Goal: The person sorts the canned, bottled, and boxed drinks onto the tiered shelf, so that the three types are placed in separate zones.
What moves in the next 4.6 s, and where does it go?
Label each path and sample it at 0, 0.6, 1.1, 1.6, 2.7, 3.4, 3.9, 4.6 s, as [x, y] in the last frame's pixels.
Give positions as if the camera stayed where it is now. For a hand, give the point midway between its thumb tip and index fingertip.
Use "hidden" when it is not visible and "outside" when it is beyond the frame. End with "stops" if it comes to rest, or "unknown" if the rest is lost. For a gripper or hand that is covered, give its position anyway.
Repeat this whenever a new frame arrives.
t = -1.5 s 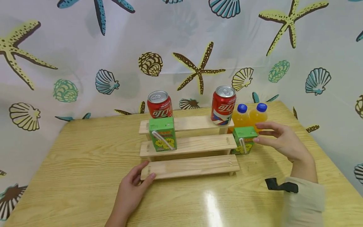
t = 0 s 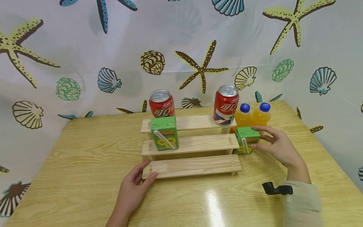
green juice carton: [246, 140] [247, 140] [247, 141] [248, 141] [255, 134] [254, 132] [254, 131] [239, 131]
right hand: [235, 134] [235, 134] [237, 135] [238, 135] [247, 129] [248, 127] [246, 126] [232, 126]

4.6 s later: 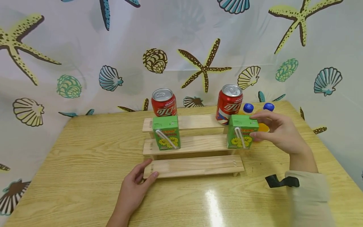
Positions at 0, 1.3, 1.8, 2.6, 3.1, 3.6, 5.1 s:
green juice carton: [242, 132] [232, 131] stops
right hand: [235, 126] [225, 125] [224, 124] [224, 123] [226, 122] [231, 122] [246, 122]

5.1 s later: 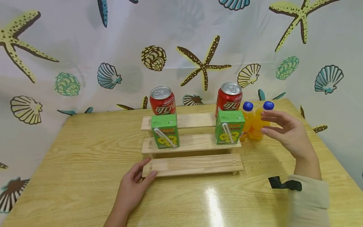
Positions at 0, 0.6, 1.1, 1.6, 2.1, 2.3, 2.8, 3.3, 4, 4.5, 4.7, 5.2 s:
orange soda bottle with blue cap: [261, 122] [261, 122] [261, 122] [261, 122] [261, 122] [261, 122] [259, 125] [260, 126] [264, 124] [269, 123] [271, 123] [269, 127]

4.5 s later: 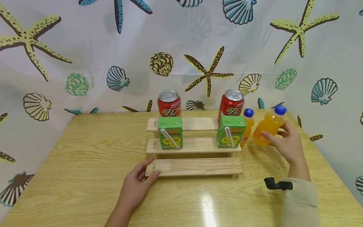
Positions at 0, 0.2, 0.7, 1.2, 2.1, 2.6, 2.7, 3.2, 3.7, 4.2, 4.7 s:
orange soda bottle with blue cap: [269, 127] [270, 127] [269, 129] [269, 131] [265, 137] [262, 141] [260, 143] [255, 146] [248, 150] [240, 149] [234, 150]
right hand: [249, 124] [250, 124] [249, 127] [249, 128] [246, 134] [242, 139] [242, 140] [237, 143] [231, 146] [223, 146] [217, 146]

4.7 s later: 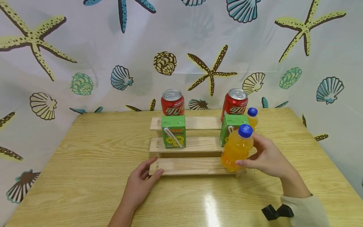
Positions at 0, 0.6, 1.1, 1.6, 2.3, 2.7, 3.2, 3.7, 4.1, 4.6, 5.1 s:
orange soda bottle with blue cap: [237, 149] [228, 152] [218, 154] [207, 153] [192, 152] [186, 152] [179, 150] [174, 152] stops
right hand: [221, 145] [212, 148] [203, 152] [194, 151] [179, 151] [174, 150] [167, 149] [163, 150] [163, 150] [165, 150] [174, 147]

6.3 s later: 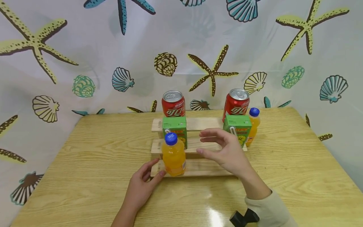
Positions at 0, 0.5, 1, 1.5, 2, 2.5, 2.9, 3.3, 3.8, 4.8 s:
right hand: [189, 139] [195, 136] [200, 133] [209, 128] [217, 125] [226, 120] [233, 116] [239, 114] stops

